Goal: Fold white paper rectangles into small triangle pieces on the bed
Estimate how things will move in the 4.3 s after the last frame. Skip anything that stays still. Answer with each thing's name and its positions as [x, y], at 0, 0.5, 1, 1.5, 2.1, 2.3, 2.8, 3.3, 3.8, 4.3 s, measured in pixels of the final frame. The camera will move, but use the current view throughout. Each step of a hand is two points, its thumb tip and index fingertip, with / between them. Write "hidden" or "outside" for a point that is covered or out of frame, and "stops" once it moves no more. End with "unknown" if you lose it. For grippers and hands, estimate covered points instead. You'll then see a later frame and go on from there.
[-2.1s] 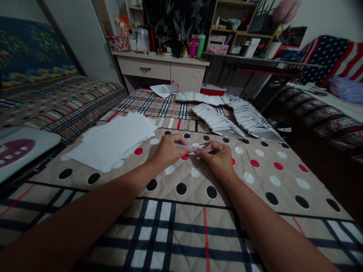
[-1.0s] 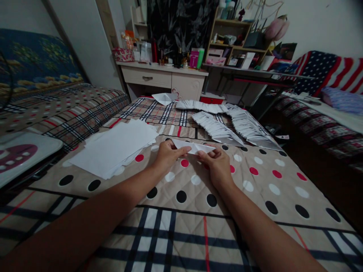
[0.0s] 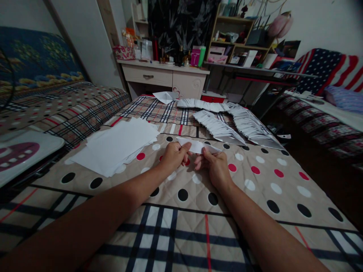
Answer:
folded white paper triangle: [196, 147] [194, 148] [200, 144] [202, 154] [230, 145] [229, 140] [235, 142] [233, 140] [233, 135] [229, 131]
left hand: [193, 141]/[190, 156] [184, 135]/[180, 151] [188, 141]/[187, 149] [188, 155]/[197, 148] [189, 154]/[195, 152] [190, 155]/[195, 153] [190, 155]/[195, 154] [190, 155]/[195, 154] [190, 155]/[196, 155] [186, 151]/[191, 149]
right hand: [201, 147]/[197, 159] [205, 146]/[204, 157] [214, 146]/[210, 145] [214, 150]/[209, 149] [243, 145]/[240, 141] [239, 145]/[241, 141] [240, 144]/[242, 141] [227, 147]/[228, 141] [211, 147]/[222, 135] [215, 141]/[220, 134]

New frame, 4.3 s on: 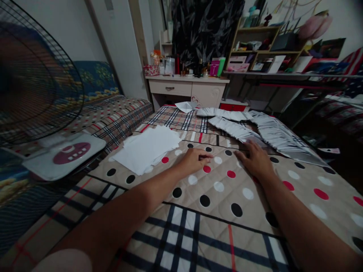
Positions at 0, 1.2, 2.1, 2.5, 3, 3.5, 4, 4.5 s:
white paper sheet with faint red stamp: [150, 146] [149, 144] [158, 145] [194, 159] [195, 160] [196, 163] stops
left hand: [207, 158]/[212, 157] [182, 143]/[172, 137] [191, 141]/[188, 143] [222, 182]/[218, 184] [226, 191]/[220, 187] [216, 162]/[211, 167] [212, 159]/[212, 162] [212, 156]/[211, 161]
right hand: [237, 151]/[243, 143] [243, 152]/[242, 152] [242, 152]/[240, 152] [225, 153]/[224, 153] [220, 159]/[219, 160] [218, 163]/[218, 162] stops

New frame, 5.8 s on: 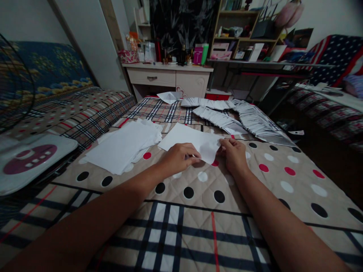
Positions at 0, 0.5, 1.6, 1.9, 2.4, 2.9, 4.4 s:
white paper sheet with faint red stamp: [190, 141] [196, 139] [196, 140] [197, 140] [196, 138] [195, 147] [198, 149]
left hand: [200, 160]/[201, 159] [187, 137]/[185, 140] [184, 144]/[181, 143] [186, 145]/[183, 144] [185, 138]/[183, 141] [186, 138]/[183, 139] [183, 137]/[180, 137]
right hand: [219, 140]/[221, 144] [209, 145]/[212, 139] [209, 146]/[214, 150] [209, 146]/[215, 150] [212, 141]/[217, 150] [208, 144]/[210, 147] [215, 140]/[221, 144]

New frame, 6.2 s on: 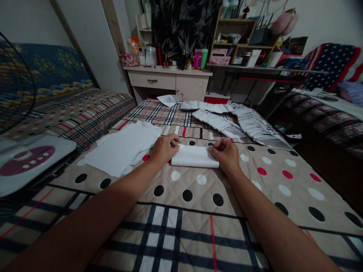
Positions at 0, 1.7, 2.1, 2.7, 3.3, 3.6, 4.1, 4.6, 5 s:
right hand: [210, 148]/[216, 147] [155, 143]/[171, 131] [172, 156]/[186, 144] [206, 164]/[208, 150] [205, 163]/[210, 149] [205, 162]/[207, 148] [212, 159]/[202, 155] [209, 158]/[205, 153] [210, 165]/[199, 161]

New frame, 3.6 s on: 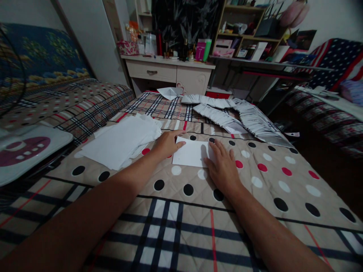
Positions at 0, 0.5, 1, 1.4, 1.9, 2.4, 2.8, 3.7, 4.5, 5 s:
white paper sheet with faint red stamp: [193, 153] [196, 144] [201, 152] [195, 154] [198, 145] [198, 143] [197, 144] [197, 145] stops
left hand: [184, 142]/[186, 133] [181, 131]/[187, 129] [189, 149]/[196, 140] [186, 152]/[191, 154] [189, 148]/[186, 150] [189, 145]/[185, 146] [191, 141]/[187, 145] [189, 137]/[185, 138] [190, 138]/[185, 138] [190, 138]/[185, 141]
right hand: [206, 157]/[209, 144] [214, 154]/[204, 150] [211, 153]/[207, 148] [211, 160]/[200, 156] [207, 150]/[207, 155] [204, 148]/[211, 151] [211, 142]/[209, 146] [209, 144]/[214, 149] [210, 142]/[213, 140] [211, 142]/[212, 142]

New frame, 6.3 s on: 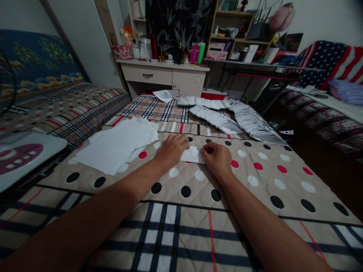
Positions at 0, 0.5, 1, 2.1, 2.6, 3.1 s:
white paper sheet with faint red stamp: [191, 154] [191, 154] [193, 154] [192, 149] [200, 137] [194, 139]
left hand: [186, 149]/[188, 149] [195, 159]/[188, 149] unknown
right hand: [204, 150]/[203, 149] [204, 147]/[205, 143] [158, 153]/[178, 134] [200, 153]/[206, 143] [208, 146]/[204, 157] [205, 148]/[204, 163]

